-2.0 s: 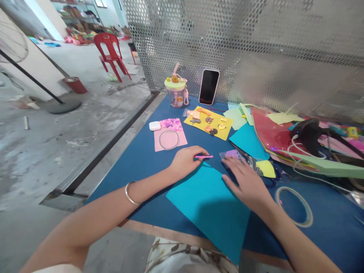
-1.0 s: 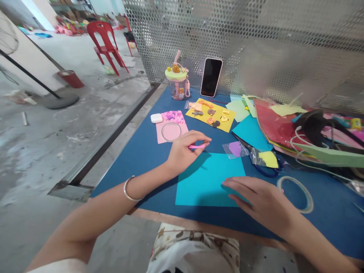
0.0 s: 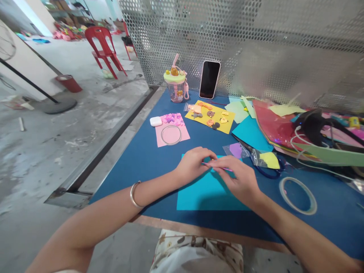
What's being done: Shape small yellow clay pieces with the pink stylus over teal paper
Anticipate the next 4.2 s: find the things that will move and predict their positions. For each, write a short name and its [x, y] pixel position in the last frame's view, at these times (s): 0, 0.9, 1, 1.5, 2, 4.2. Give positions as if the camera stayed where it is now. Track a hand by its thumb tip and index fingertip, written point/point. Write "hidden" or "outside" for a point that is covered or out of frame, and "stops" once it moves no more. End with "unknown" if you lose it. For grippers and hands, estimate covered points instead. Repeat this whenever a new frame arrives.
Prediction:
pink plastic stylus: [226, 166] [245, 164] [245, 165] [247, 165] [247, 165] [221, 134]
left hand: [215, 166]/[217, 164] [210, 148]/[209, 147] [210, 149]/[209, 148] [204, 150]/[209, 147] [204, 149]/[209, 145] [239, 211]/[240, 214]
right hand: [215, 171]/[208, 170] [250, 154]/[245, 159] [251, 154]/[247, 160] [253, 157]/[248, 163] [253, 156]/[247, 163] [208, 139]/[214, 140]

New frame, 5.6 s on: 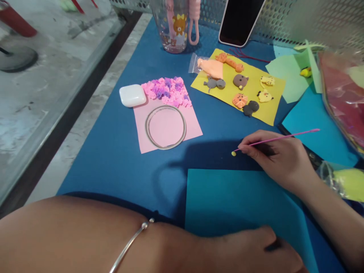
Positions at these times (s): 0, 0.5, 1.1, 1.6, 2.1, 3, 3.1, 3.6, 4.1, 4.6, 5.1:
pink plastic stylus: [276, 139] [275, 139] [276, 139] [276, 138] [275, 138] [282, 144] [282, 144] [281, 142] [280, 142] [280, 142] [277, 140]
left hand: outside/[283, 268] outside/[283, 271] outside/[283, 269] outside outside/[283, 271] outside/[287, 272] outside/[288, 271] outside outside/[287, 271] stops

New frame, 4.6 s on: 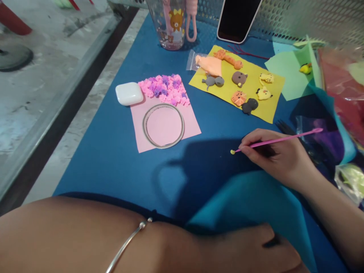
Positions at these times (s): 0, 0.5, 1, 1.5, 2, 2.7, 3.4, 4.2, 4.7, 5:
pink plastic stylus: [279, 140] [276, 138] [278, 138] [280, 141] [280, 143] [282, 150] [278, 140] [280, 143] [284, 141] [282, 138]
left hand: outside/[286, 267] outside/[287, 268] outside/[285, 268] outside outside/[285, 267] outside/[284, 266] outside/[286, 269] outside outside outside

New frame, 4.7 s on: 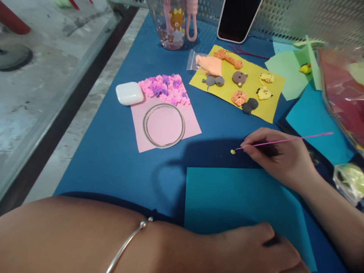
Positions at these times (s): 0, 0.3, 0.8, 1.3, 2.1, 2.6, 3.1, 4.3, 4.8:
pink plastic stylus: [284, 140] [282, 138] [283, 150] [287, 156] [287, 156] [284, 155] [284, 155] [286, 153] [282, 154]
left hand: outside outside outside/[290, 272] outside/[286, 268] outside/[286, 267] outside unknown
right hand: [244, 148]/[243, 148] [243, 149]/[243, 148] [243, 153]/[244, 155] stops

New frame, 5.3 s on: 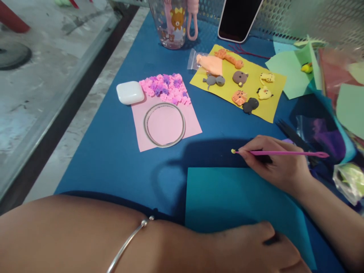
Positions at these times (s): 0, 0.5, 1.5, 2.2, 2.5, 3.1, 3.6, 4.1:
pink plastic stylus: [282, 153] [282, 154] [282, 156] [284, 154] [298, 157] [287, 144] [278, 140] [278, 144]
left hand: outside/[291, 265] outside/[296, 271] outside/[293, 270] outside/[296, 271] outside/[293, 267] outside [226, 166]/[230, 158] [224, 160]/[230, 153]
right hand: [240, 154]/[244, 155] [240, 155]/[244, 157] [241, 155]/[245, 158] [241, 156]/[245, 157] [243, 156]/[248, 155] [249, 147]/[245, 145] [252, 149]/[250, 146] [251, 151]/[248, 151]

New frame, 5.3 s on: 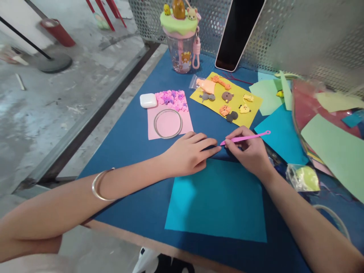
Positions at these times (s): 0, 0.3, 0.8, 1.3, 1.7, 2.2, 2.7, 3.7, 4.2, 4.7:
pink plastic stylus: [245, 138] [243, 140] [235, 174] [236, 172] [238, 180] hidden hidden hidden hidden [234, 178]
plastic bag of yellow clay: [304, 178] [304, 178] [304, 178] [304, 178] [262, 187] [246, 181] [251, 182] [247, 185] [250, 188] [258, 188]
left hand: [207, 156]/[221, 149] [213, 153]/[215, 149] [230, 166]/[233, 166] [268, 208]/[268, 203] [260, 191]/[254, 181] [242, 175]/[240, 169] [242, 174]/[246, 171] [240, 177]/[241, 170] [244, 188]/[244, 178] [240, 171]/[237, 165]
right hand: [226, 141]/[228, 141] [226, 140]/[225, 138] [248, 147]/[234, 142] [286, 191]/[285, 166] [239, 204]/[245, 180] [246, 191]/[243, 164] [252, 196]/[258, 171] [244, 191]/[249, 175] [249, 188]/[249, 171] [262, 192]/[260, 170]

